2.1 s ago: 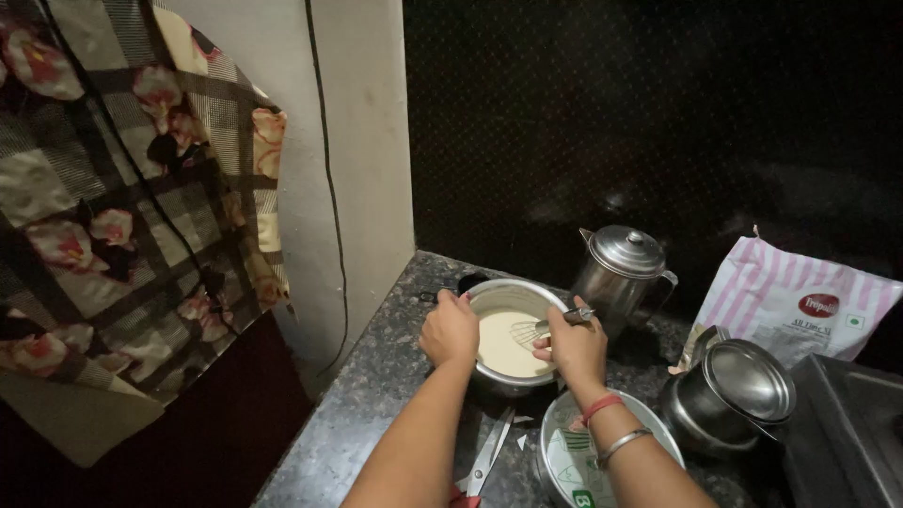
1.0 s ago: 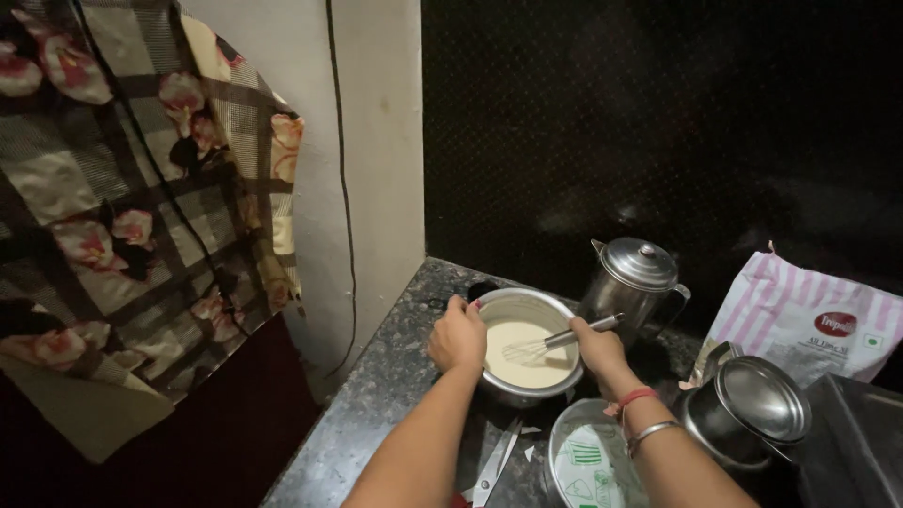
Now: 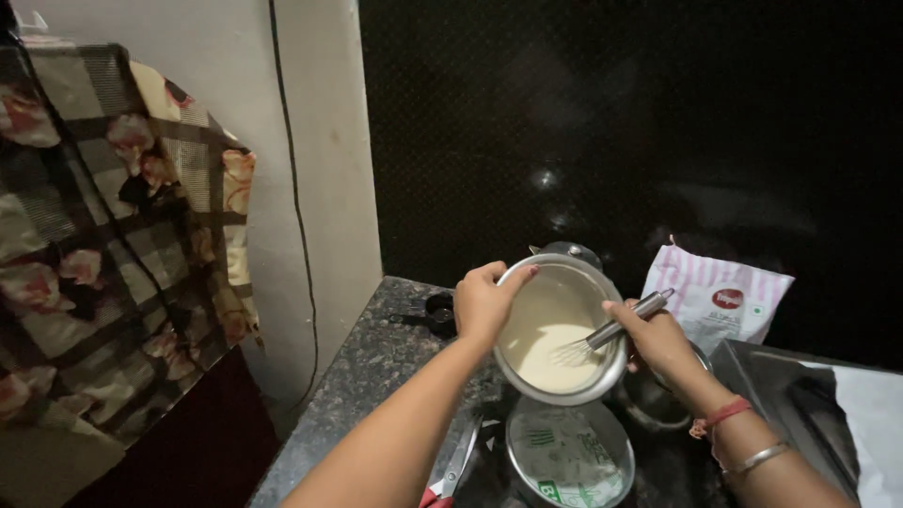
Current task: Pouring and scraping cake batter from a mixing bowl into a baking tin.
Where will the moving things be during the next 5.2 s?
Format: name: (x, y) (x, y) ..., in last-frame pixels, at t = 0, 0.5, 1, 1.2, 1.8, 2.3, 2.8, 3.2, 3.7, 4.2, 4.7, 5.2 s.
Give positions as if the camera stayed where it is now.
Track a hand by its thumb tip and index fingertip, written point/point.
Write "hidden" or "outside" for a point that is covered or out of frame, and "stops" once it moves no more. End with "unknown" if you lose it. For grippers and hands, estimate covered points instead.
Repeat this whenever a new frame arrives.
steel mixing bowl: (560, 329) (593, 318) (606, 311) (613, 309) (632, 305) (637, 302) (634, 303) (634, 307) (636, 315) (642, 321) (640, 317) (630, 322)
steel wire whisk: (610, 332) (655, 321) (674, 316) (679, 313) (704, 312) (713, 310) (710, 313) (712, 312) (725, 317) (680, 324) (639, 405) (658, 352)
left hand: (534, 267)/(516, 291) (579, 251)/(548, 282) (599, 247)/(559, 275) (609, 245)/(569, 268) (636, 240)/(589, 258) (640, 239)/(601, 256) (641, 242)/(599, 258) (647, 247)/(615, 249) (644, 261)/(605, 263) (651, 268)/(619, 265) (646, 257)/(618, 251) (640, 265)/(610, 261)
right hand: (609, 305)/(620, 333) (652, 298)/(646, 318) (666, 294)/(661, 315) (675, 289)/(669, 307) (701, 287)/(691, 313) (706, 284)/(687, 295) (704, 287)/(684, 299) (703, 289)/(695, 315) (729, 294)/(721, 286) (670, 334)/(654, 300) (643, 431)/(622, 383) (657, 399)/(636, 349)

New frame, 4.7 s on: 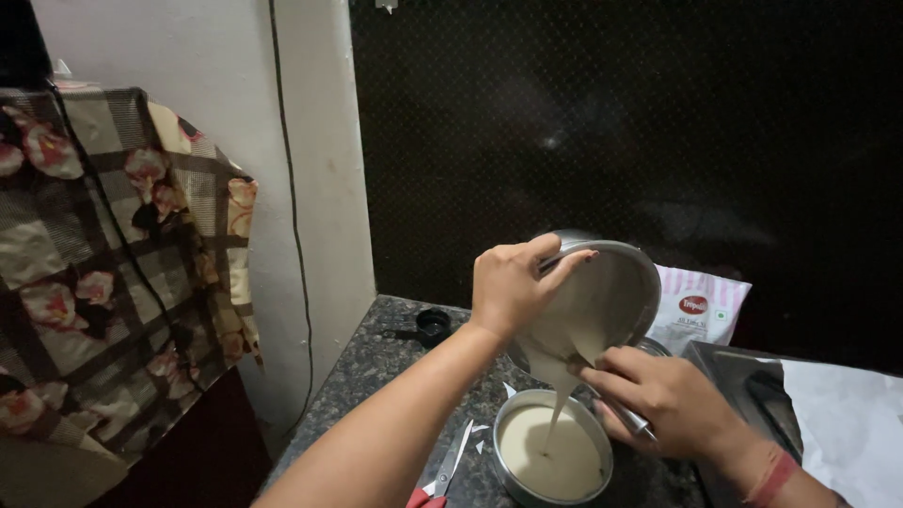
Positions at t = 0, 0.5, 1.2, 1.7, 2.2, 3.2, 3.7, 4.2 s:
steel wire whisk: (598, 388) (606, 336) (643, 353) (638, 356) (630, 359) (573, 397) (594, 394) (629, 329)
left hand: (589, 254)/(569, 252) (586, 262)/(565, 261) (578, 256)/(552, 258) (588, 250)/(567, 251) (592, 248)/(574, 243) (587, 253)/(563, 256) (585, 258)/(567, 252) (593, 265)/(558, 271)
right hand: (602, 412)/(583, 369) (608, 378)/(586, 333) (645, 360)/(631, 333) (658, 356)/(633, 345) (660, 361)/(628, 348) (568, 416)/(561, 385) (597, 424)/(591, 387) (622, 362)/(611, 316)

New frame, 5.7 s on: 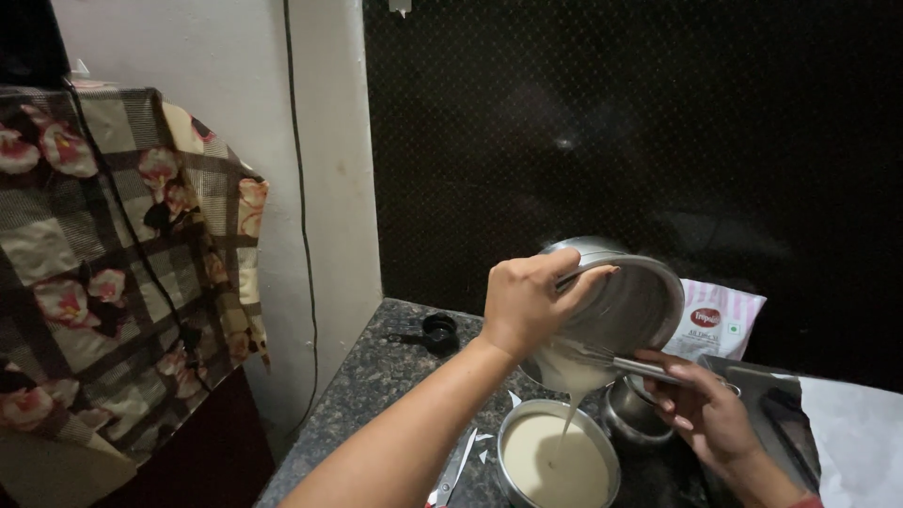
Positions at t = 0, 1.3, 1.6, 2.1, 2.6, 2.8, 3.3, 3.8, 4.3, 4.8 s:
steel wire whisk: (638, 368) (656, 324) (589, 398) (681, 346) (656, 350) (650, 362) (654, 378) (657, 372) (660, 374) (647, 373)
left hand: (610, 269)/(579, 277) (609, 282)/(568, 295) (609, 280)/(572, 290) (607, 283)/(562, 296) (628, 273)/(578, 291) (629, 276)/(578, 296) (627, 284)/(577, 296) (613, 285)/(571, 300) (617, 290)/(569, 299) (616, 277)/(571, 295)
right hand: (677, 366)/(641, 356) (661, 338)/(643, 307) (583, 425)/(573, 389) (682, 351)/(657, 332) (705, 350)/(672, 343) (691, 361)/(659, 360) (700, 374)/(662, 369) (704, 369)/(677, 371) (685, 382)/(660, 371) (678, 379)/(657, 380)

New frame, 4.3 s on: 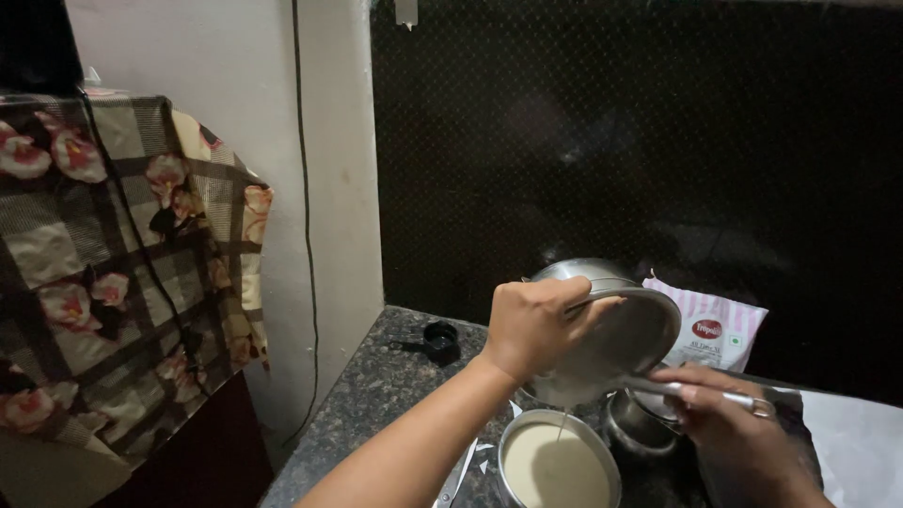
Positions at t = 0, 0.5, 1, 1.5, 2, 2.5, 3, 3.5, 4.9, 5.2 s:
steel mixing bowl: (598, 334) (607, 327) (602, 332) (597, 328) (612, 320) (607, 319) (603, 327) (593, 336) (570, 348) (542, 349)
steel wire whisk: (660, 388) (647, 387) (591, 438) (673, 371) (642, 384) (648, 390) (651, 397) (648, 405) (640, 420) (650, 414)
left hand: (618, 304)/(570, 312) (617, 291)/(572, 308) (616, 291)/(574, 303) (615, 299)/(572, 310) (635, 302)/(581, 314) (629, 298)/(582, 311) (623, 298)/(578, 309) (615, 306)/(571, 317) (575, 300)/(547, 318) (535, 298)/(518, 311)
right hand: (684, 396)/(660, 385) (678, 393)/(657, 394) (582, 451)/(576, 416) (683, 373)/(663, 359) (684, 379)/(647, 375) (697, 384)/(658, 383) (693, 392)/(660, 390) (684, 396)/(656, 399) (667, 404)/(643, 408) (682, 400)/(656, 407)

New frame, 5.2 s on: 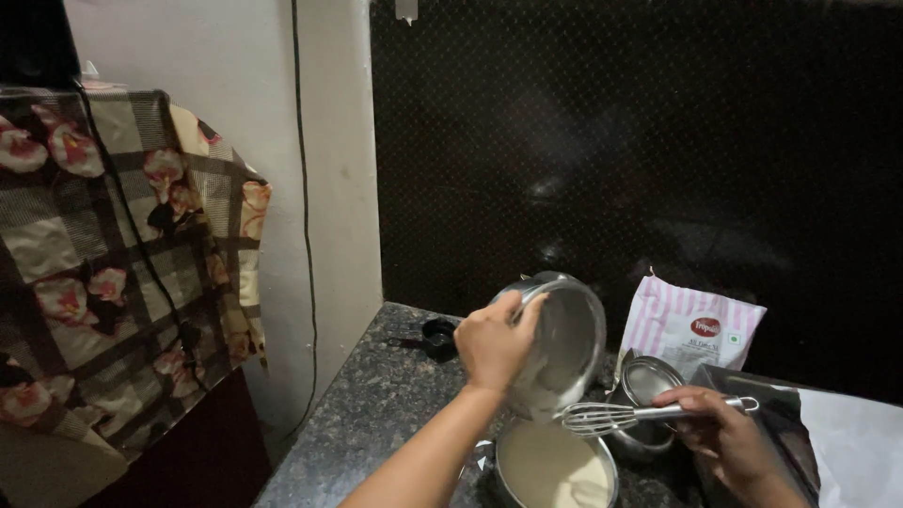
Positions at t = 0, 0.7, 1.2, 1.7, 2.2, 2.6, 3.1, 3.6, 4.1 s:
steel mixing bowl: (547, 349) (502, 366) (501, 363) (467, 366) (459, 377) (463, 388) (453, 379) (452, 377) (449, 372)
steel wire whisk: (655, 413) (638, 420) (634, 412) (637, 373) (489, 342) (479, 349) (452, 361) stops
left hand: (540, 296)/(523, 310) (457, 322)/(454, 351) (463, 328)/(461, 348) (420, 337)/(422, 363) (412, 348)/(411, 380) (419, 352)/(415, 373) (409, 347)/(408, 366) (406, 347)/(406, 364) (402, 347)/(404, 366)
right hand: (686, 400)/(661, 407) (667, 397)/(644, 409) (669, 392)/(640, 403) (680, 359)/(651, 370) (505, 326)/(495, 332) (493, 331)/(504, 346) (503, 373)/(515, 388) (499, 396)/(514, 413) (470, 374)/(476, 392)

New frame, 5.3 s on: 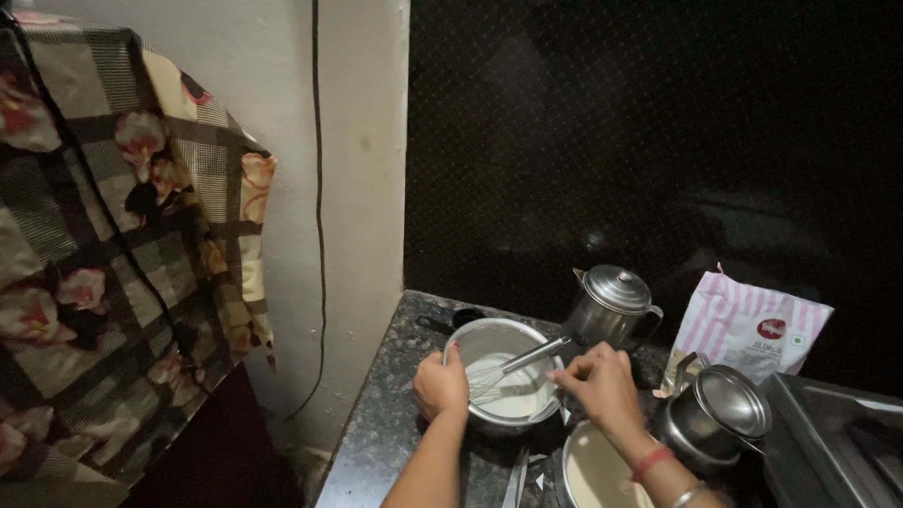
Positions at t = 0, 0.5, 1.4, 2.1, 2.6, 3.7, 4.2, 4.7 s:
steel wire whisk: (514, 367) (514, 367) (524, 362) (529, 345) (501, 349) (506, 376) (526, 346) (557, 367)
left hand: (452, 343)/(450, 361) (453, 344)/(449, 363) (451, 345)/(449, 364) (453, 343)/(450, 361) (458, 344)/(451, 362) (485, 309)/(470, 328) (495, 311)/(479, 328) (498, 309)/(480, 329)
right hand: (548, 378)/(565, 381) (568, 364)/(589, 339) (512, 346)/(518, 342) (512, 320)/(515, 330) (504, 333)/(508, 349) (519, 382)/(504, 361) (535, 367)/(522, 345) (564, 379)/(552, 355)

